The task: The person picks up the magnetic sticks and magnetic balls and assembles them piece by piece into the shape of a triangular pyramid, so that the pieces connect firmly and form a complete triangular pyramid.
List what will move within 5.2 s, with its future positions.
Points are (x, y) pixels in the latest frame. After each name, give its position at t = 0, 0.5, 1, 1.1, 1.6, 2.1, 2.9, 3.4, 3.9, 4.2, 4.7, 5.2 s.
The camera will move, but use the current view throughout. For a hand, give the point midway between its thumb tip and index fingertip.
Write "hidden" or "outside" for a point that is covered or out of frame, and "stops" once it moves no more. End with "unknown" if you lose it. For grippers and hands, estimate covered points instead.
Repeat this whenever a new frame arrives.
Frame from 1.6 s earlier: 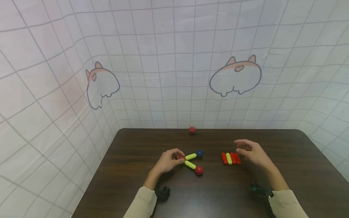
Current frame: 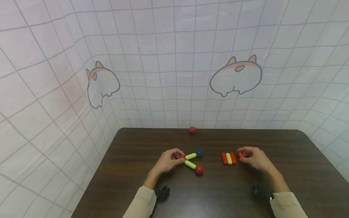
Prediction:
red magnetic stick: (240, 156) (238, 151) (231, 151) (229, 151) (218, 155) (207, 156) (202, 160) (201, 160) stops
right hand: (235, 154) (233, 149) (227, 149) (225, 149) (215, 152) (205, 153) (199, 156) stops

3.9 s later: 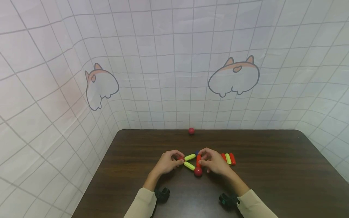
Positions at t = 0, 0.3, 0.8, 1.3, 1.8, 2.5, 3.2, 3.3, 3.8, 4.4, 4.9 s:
red magnetic stick: (199, 161) (199, 161) (198, 162) (198, 160) (196, 155) stops
right hand: (198, 156) (197, 156) (197, 158) (197, 158) (199, 158) (202, 155) (229, 150) (229, 151) (231, 152) (230, 153) (233, 155)

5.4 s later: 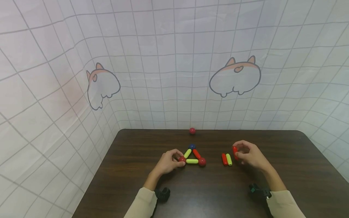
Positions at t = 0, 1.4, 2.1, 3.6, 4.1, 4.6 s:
red magnetic stick: (236, 152) (207, 153) (203, 155) (202, 154) stops
right hand: (231, 149) (204, 152) (200, 154) (199, 152) (201, 150) (217, 145)

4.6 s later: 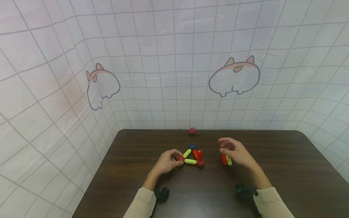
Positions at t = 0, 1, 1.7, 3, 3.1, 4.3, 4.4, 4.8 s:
magnetic ball-and-stick assembly: (191, 157) (186, 159) (185, 159) (186, 165) stops
red magnetic stick: (195, 154) (192, 160) (191, 160) (191, 167) stops
red magnetic stick: (200, 155) (190, 161) (187, 161) (184, 167) stops
yellow magnetic stick: (229, 160) (234, 158) (233, 152) (208, 153) (205, 153) (197, 157) stops
right hand: (217, 144) (228, 152) (229, 150) (205, 149) (203, 151) (195, 154) stops

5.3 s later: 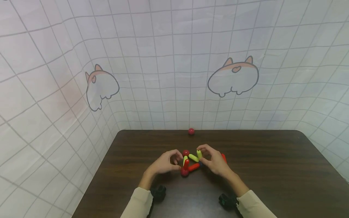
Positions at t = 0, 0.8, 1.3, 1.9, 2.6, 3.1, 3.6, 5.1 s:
red magnetic stick: (194, 167) (191, 164) (191, 163) (188, 164) (185, 163) (185, 164) (184, 164) (186, 168)
red magnetic stick: (187, 164) (183, 156) (183, 155) (180, 155) (178, 155) (177, 155) (177, 155) (181, 158)
yellow magnetic stick: (200, 155) (197, 157) (197, 157) (195, 159) (192, 159) (192, 159) (191, 160) (193, 165)
red magnetic stick: (224, 157) (224, 157) (224, 157) (224, 157) (224, 157) (222, 157) (219, 154) (206, 151)
right hand: (197, 153) (195, 154) (195, 154) (212, 143) (218, 149) (217, 155) (216, 152) (204, 150)

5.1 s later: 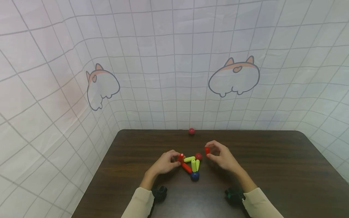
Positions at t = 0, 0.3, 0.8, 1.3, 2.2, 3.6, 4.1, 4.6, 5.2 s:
red magnetic stick: (187, 168) (186, 169) (186, 169) (186, 168) (185, 166) (183, 163) (184, 159) hidden hidden
red magnetic stick: (181, 157) (182, 158) (183, 157) (182, 156) (182, 155) (185, 153) (187, 150) (186, 150) (188, 148)
yellow magnetic stick: (194, 165) (193, 167) (193, 167) (192, 167) (190, 166) (187, 164) (186, 160) (185, 159) (183, 157)
red magnetic stick: (207, 151) (204, 152) (201, 153) (200, 154) (198, 155) (198, 156) (197, 154) (196, 155) (194, 156)
right hand: (204, 150) (201, 150) (198, 152) (198, 152) (197, 153) (196, 157) (196, 156) (195, 156) (194, 158)

